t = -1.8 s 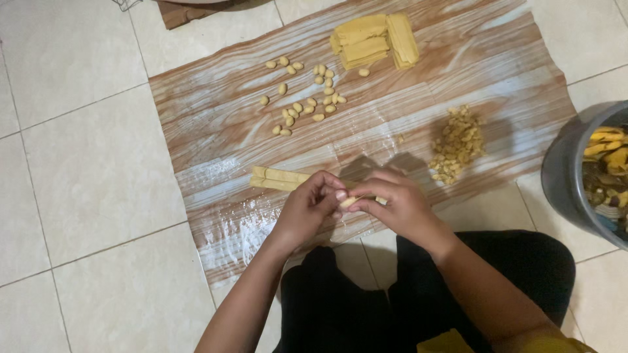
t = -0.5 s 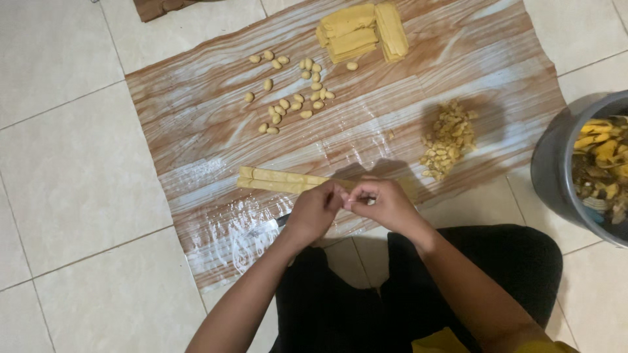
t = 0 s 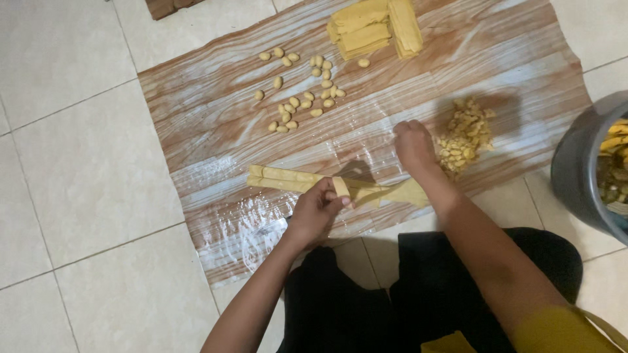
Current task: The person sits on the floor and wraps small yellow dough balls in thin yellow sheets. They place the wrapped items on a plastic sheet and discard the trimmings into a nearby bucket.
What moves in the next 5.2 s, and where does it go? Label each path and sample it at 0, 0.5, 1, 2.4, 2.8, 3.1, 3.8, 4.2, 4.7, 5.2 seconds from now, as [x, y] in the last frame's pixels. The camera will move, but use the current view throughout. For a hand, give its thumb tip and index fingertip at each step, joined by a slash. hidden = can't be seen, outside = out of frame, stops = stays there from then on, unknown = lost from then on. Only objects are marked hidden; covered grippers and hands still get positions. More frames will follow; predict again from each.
thin yellow dough strip: [341, 188] [338, 181] [345, 203] [336, 209] [362, 211] [341, 198] [338, 183] [348, 204] [361, 218] [373, 210]
small yellow dough ball: hidden [346, 186] hidden [334, 206] [314, 123] stops
left hand: [349, 198]/[349, 191] [341, 187]/[328, 170] [348, 202]/[352, 193] [333, 196]/[340, 196] [356, 211]/[364, 183] [345, 204]/[348, 195] [337, 184]/[327, 168] [341, 202]/[338, 189] [349, 216]/[354, 202] [348, 208]/[343, 192]
right hand: [396, 133]/[397, 124] [349, 197]/[349, 181] [351, 209]/[349, 191] [345, 215]/[343, 204] [359, 203]/[355, 194] [455, 111]/[457, 107] [350, 200]/[350, 183] [341, 220]/[345, 202] [357, 212]/[356, 195] [353, 226]/[350, 198]

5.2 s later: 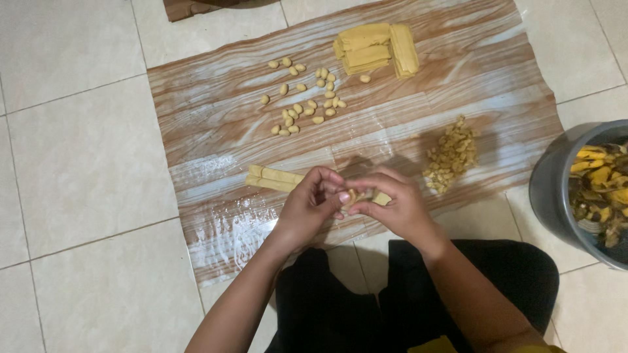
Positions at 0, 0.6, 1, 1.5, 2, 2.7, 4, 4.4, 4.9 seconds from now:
thin yellow dough strip: [371, 198] [364, 203] [356, 198] [345, 183] [355, 198] hidden [349, 187] [326, 196] [329, 182]
small yellow dough ball: hidden hidden hidden hidden [348, 196] [350, 198] [387, 89] stops
left hand: [348, 195]/[344, 182] [341, 189]/[360, 168] [356, 198]/[347, 207] [350, 184]/[343, 177] [345, 191]/[346, 186] [355, 208]/[357, 195] [349, 195]/[345, 193] [328, 202]/[326, 197] [329, 183]/[318, 169]
right hand: [352, 212]/[351, 186] [358, 200]/[360, 195] [413, 134]/[421, 136] [352, 178]/[351, 173] [347, 204]/[342, 187] [356, 206]/[356, 184] [451, 123]/[455, 122] [385, 177]/[379, 167] [343, 187]/[339, 178]

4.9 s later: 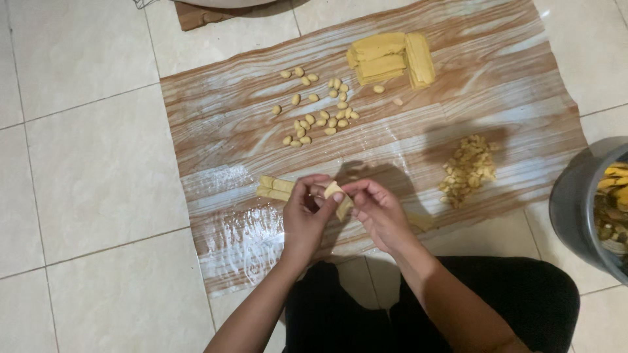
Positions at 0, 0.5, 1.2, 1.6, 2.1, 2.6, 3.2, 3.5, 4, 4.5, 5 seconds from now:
black-handled knife: [283, 235] [283, 235] [283, 235] [283, 235] [283, 235] [283, 235] [283, 235] [283, 235] [291, 238] [292, 231] [305, 246]
thin yellow dough strip: [338, 197] [361, 218] hidden hidden hidden hidden hidden hidden hidden hidden hidden
long thin yellow dough strip: [275, 194] [275, 194] [275, 194] [275, 194] [275, 194] [275, 194] [275, 194] [275, 194] [275, 194] [275, 194] [321, 200]
left hand: [338, 199]/[327, 183] [349, 214]/[357, 209] [360, 247]/[361, 216] [353, 222]/[360, 208] [350, 213]/[360, 209] [359, 227]/[359, 213] [343, 216]/[351, 204] [324, 228]/[341, 220] [266, 234]/[281, 230] [298, 244]/[297, 231] [305, 239]/[305, 216]
right hand: [352, 202]/[348, 193] [363, 222]/[355, 204] [362, 224]/[368, 218] [360, 222]/[373, 213] [358, 232]/[367, 216] [367, 222]/[369, 212] [357, 224]/[362, 198] [359, 202]/[359, 196] [346, 181]/[348, 176] [375, 205]/[377, 203] [381, 210]/[383, 210]

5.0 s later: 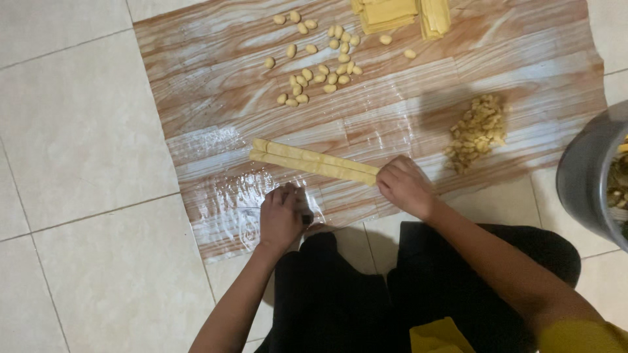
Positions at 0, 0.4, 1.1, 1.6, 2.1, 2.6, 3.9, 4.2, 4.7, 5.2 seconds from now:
black-handled knife: [299, 218] [262, 239] stops
long thin yellow dough strip: [316, 168] [311, 172] [416, 215] [425, 208] [419, 234] [427, 241] [405, 213] [393, 207] [407, 201] [405, 223]
small yellow dough ball: hidden hidden hidden [387, 177] [377, 187] [381, 201] hidden hidden hidden hidden
left hand: [298, 209]/[297, 185] [233, 164]/[242, 160] [363, 187]/[361, 183] [382, 191]/[373, 168] [377, 194]/[369, 178] [393, 220]/[392, 193] [378, 220]/[375, 208] [371, 209]/[364, 207] [373, 192]/[367, 176] [370, 197]/[369, 173]
right hand: [378, 178]/[380, 178] [354, 161]/[351, 151] [419, 159]/[424, 158] [383, 190]/[390, 178] [375, 215]/[381, 184] [389, 208]/[383, 183] [400, 190]/[396, 179] [421, 177]/[423, 172] [374, 195]/[379, 177] [373, 208]/[380, 163]

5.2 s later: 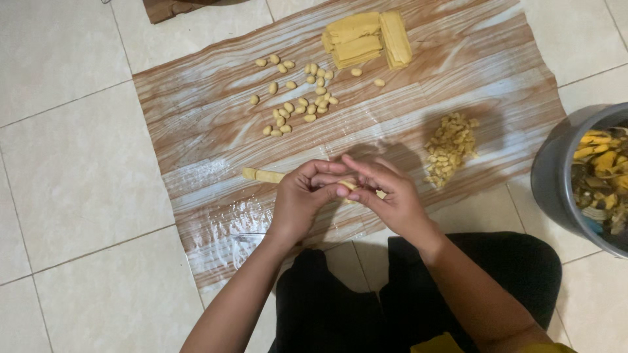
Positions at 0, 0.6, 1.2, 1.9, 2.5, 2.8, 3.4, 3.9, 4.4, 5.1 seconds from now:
long thin yellow dough strip: [349, 191] [352, 199] [346, 195] [344, 198] [347, 205] [342, 195] [349, 187] [338, 207] [349, 201] [343, 193]
small yellow dough ball: [347, 186] [353, 188] [340, 185] [345, 190] [333, 114] stops
left hand: [345, 190]/[343, 169] [344, 190]/[342, 176] [344, 191]/[342, 170] [342, 185]/[344, 185] [355, 210]/[356, 205] [346, 201]/[341, 200] [346, 193]/[342, 183] [339, 201]/[337, 195] [341, 192]/[341, 167] [344, 191]/[343, 191]
right hand: [348, 199]/[348, 157] [349, 211]/[352, 187] [349, 195]/[343, 170] [353, 198]/[351, 188] [410, 155]/[407, 147] [424, 150]/[425, 147] [347, 196]/[351, 180] [344, 212]/[343, 196] [351, 202]/[344, 177] [349, 197]/[349, 193]

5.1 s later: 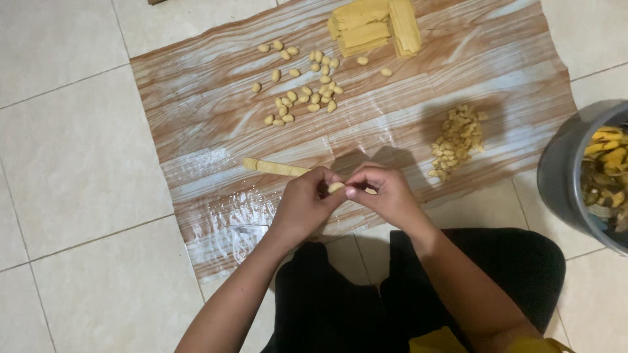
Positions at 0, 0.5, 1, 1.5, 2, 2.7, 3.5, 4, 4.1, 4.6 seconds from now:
long thin yellow dough strip: [339, 189] [347, 187] [338, 188] [340, 185] [336, 201] [344, 198] [343, 198] [347, 200] [351, 198] [343, 187]
small yellow dough ball: [336, 187] [280, 136] stops
left hand: [340, 187]/[339, 187] [352, 190]/[357, 190] [345, 199]/[338, 194] [341, 187]/[335, 170] [340, 191]/[333, 180] [340, 190]/[337, 175] [340, 193]/[347, 186] [350, 207]/[346, 200] [352, 203]/[346, 194] [349, 194]/[348, 182]
right hand: [345, 193]/[345, 188] [409, 126]/[408, 122] [408, 127]/[414, 124] [343, 189]/[346, 175] [340, 209]/[340, 189] [350, 203]/[345, 185] [349, 196]/[349, 193] [389, 148]/[389, 148] [367, 162]/[368, 157] [344, 195]/[349, 167]

